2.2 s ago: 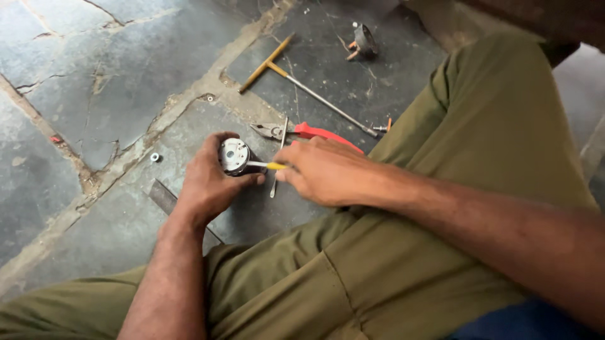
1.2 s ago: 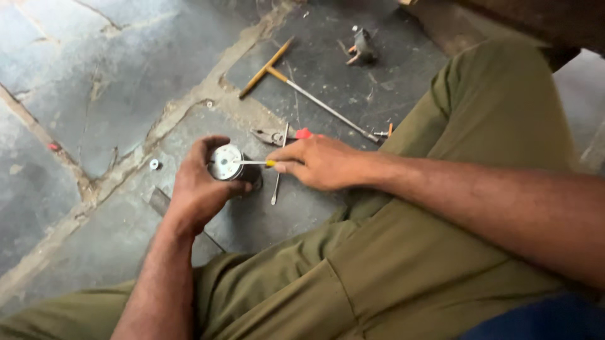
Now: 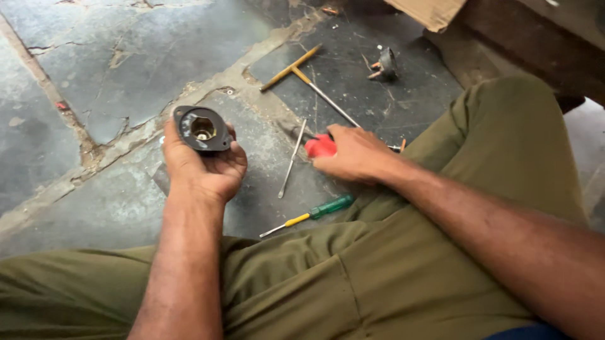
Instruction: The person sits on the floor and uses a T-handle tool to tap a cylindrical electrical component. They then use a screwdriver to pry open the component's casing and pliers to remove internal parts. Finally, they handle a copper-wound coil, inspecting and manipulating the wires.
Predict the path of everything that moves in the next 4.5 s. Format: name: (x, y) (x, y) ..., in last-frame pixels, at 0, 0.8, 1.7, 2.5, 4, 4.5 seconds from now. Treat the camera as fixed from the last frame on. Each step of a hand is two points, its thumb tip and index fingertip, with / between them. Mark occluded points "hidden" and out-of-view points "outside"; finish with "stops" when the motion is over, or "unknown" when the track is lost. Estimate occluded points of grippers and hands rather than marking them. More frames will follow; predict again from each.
cylindrical metal solenoid with black flange: (203, 131) (207, 121) (223, 119) (231, 124) (249, 114) (241, 114)
red-handled pliers: (317, 144) (200, 191) (233, 197) (302, 184) (275, 166) (230, 204)
left hand: (166, 115)/(209, 116) (173, 97)/(209, 104) (211, 92)/(228, 109) (213, 86)/(238, 105) (235, 87)/(258, 104) (212, 84)/(241, 94)
right hand: (321, 161)/(329, 141) (256, 186)/(259, 195) (283, 172)/(281, 190) (315, 187)/(328, 192) (321, 154)/(293, 182) (288, 154)/(263, 192)

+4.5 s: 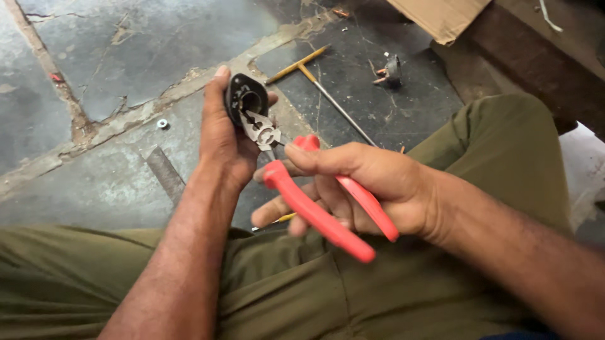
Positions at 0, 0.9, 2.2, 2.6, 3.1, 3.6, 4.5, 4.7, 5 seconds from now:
cylindrical metal solenoid with black flange: (246, 101) (250, 89) (240, 85) (240, 86) (223, 89) (231, 88) (209, 94) (233, 98) (240, 109)
red-handled pliers: (298, 168) (301, 167) (280, 180) (279, 184) (311, 186) (304, 164) (270, 150) (293, 153) (306, 160)
left hand: (219, 67)/(248, 80) (215, 60)/(253, 78) (202, 54)/(251, 68) (206, 60)/(256, 73) (187, 58)/(222, 64) (202, 56)/(234, 68) (174, 73)/(213, 71) (198, 68)/(226, 76) (222, 73)/(239, 86)
right hand: (297, 144)/(267, 181) (293, 159)/(271, 183) (285, 160)/(233, 172) (281, 174)/(231, 192) (299, 183)/(281, 204) (290, 156)/(270, 176) (261, 170)/(276, 173) (301, 172)/(303, 157) (299, 182)/(319, 180)

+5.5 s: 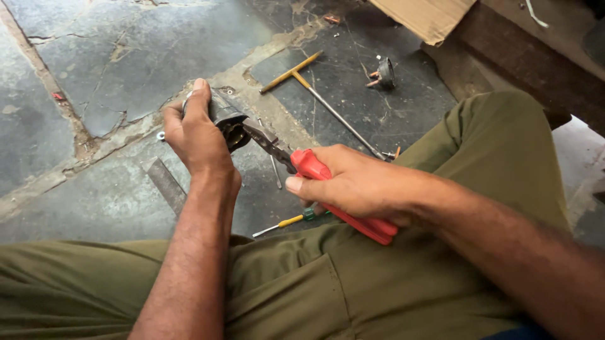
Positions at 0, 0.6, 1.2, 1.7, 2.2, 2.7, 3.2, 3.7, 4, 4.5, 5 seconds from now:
cylindrical metal solenoid with black flange: (222, 116) (224, 113) (219, 111) (201, 110) (204, 113) (203, 114) (202, 142) (203, 132) (201, 129) (202, 136) (215, 158)
red-handled pliers: (308, 167) (297, 180) (286, 185) (281, 173) (279, 174) (276, 169) (263, 173) (277, 173) (277, 173) (277, 175) (289, 180)
left hand: (195, 83)/(198, 99) (196, 82)/(201, 96) (186, 79)/(192, 93) (160, 81)/(181, 90) (173, 83)/(177, 99) (162, 85)/(171, 103) (158, 119)/(180, 118) (161, 103)/(172, 118) (168, 99)/(175, 116) (167, 104)/(174, 121) (180, 128)/(200, 130)
right hand: (289, 185)/(308, 193) (278, 175)/(266, 200) (264, 190)/(258, 201) (259, 190)/(269, 198) (256, 189)/(276, 203) (261, 191)/(277, 192) (262, 190)/(264, 173) (281, 194)/(273, 162) (294, 197)/(279, 167) (290, 196)/(276, 179) (297, 189)/(286, 176)

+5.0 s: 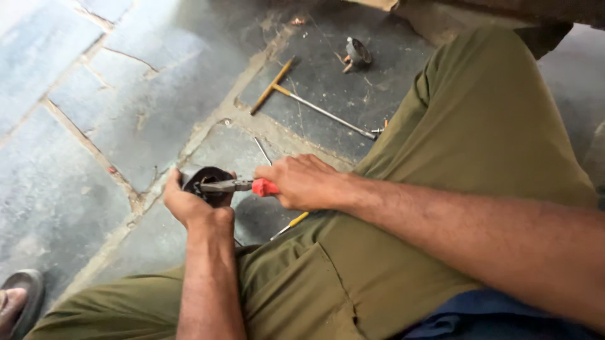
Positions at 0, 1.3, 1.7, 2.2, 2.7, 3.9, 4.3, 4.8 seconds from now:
cylindrical metal solenoid with black flange: (208, 186) (194, 170) (164, 175) (172, 167) (173, 181) (176, 185) (183, 184) (187, 185)
red-handled pliers: (262, 187) (246, 133) (230, 162) stops
yellow T-handle wrench: (313, 107) (313, 107) (290, 103) (290, 82) (199, 154) (207, 126) (209, 135) (211, 145)
left hand: (170, 173)/(187, 168) (152, 169)/(175, 154) (142, 180)/(152, 152) (141, 173)/(149, 152) (138, 190)/(151, 173) (136, 195)/(153, 179) (140, 187)/(155, 180) (145, 187)/(157, 180)
right hand: (276, 192)/(263, 183) (274, 149)/(262, 107) (305, 126)/(315, 107) (303, 97)/(314, 95) (233, 165)/(210, 144) (251, 154)/(230, 126) (257, 161)/(232, 137) (266, 171)/(240, 150)

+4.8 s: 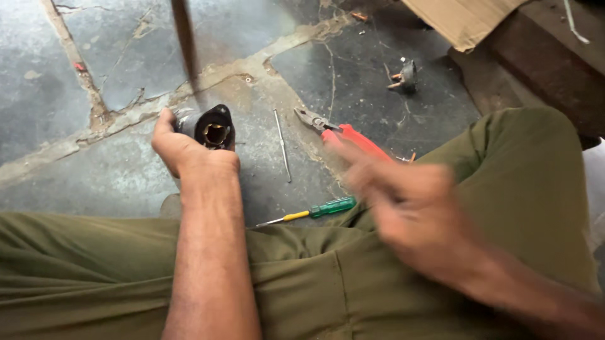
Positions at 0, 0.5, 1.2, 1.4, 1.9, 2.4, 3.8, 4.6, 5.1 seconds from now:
cylindrical metal solenoid with black flange: (211, 128) (214, 133) (217, 139) (219, 135) (218, 139) (198, 124) (207, 135) (211, 138) (220, 138)
yellow T-handle wrench: (298, 104) (284, 138) (308, 58) (288, 126) (291, 128) (290, 109) (275, 141) (295, 127) (306, 119)
left hand: (167, 108)/(181, 107) (167, 106)/(180, 110) (175, 117)/(186, 114) (177, 119)/(187, 122) (174, 120)/(187, 120) (162, 98)/(181, 106) (174, 113)/(184, 109) (181, 121)/(191, 120) (184, 138)/(199, 124)
right hand: (373, 165)/(356, 129) (349, 183)/(335, 146) (378, 171)/(368, 127) (349, 172)/(335, 135) (355, 180)/(343, 150) (354, 157)/(338, 120) (338, 173)/(321, 131) (369, 157)/(357, 101) (362, 174)/(347, 139)

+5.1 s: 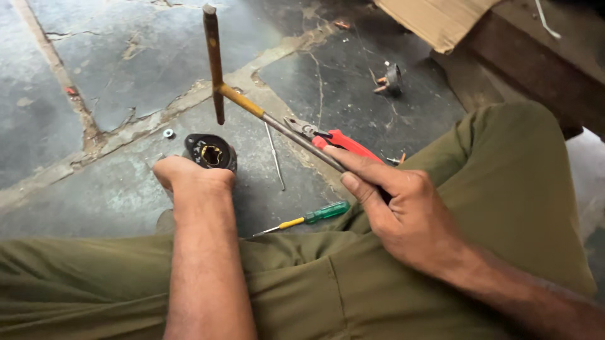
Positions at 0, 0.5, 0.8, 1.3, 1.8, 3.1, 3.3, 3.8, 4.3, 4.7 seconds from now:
yellow T-handle wrench: (288, 133) (285, 133) (277, 107) (286, 71) (335, 67) (292, 147) (287, 157) (288, 159) (284, 161) (308, 104)
left hand: (175, 155)/(189, 140) (177, 122)/(197, 131) (183, 135)/(198, 130) (183, 132)/(199, 128) (181, 131)/(195, 128) (146, 122)/(183, 119) (150, 132)/(191, 133) (146, 135)/(189, 135) (145, 138)/(192, 135) (143, 150)/(193, 136)
right hand: (346, 183)/(330, 150) (353, 191)/(340, 156) (357, 173)/(337, 129) (367, 171)/(349, 123) (385, 160)/(371, 109) (420, 143)/(409, 78) (351, 191)/(337, 165) (348, 198)/(325, 155) (354, 199)/(333, 167) (380, 171)/(363, 116)

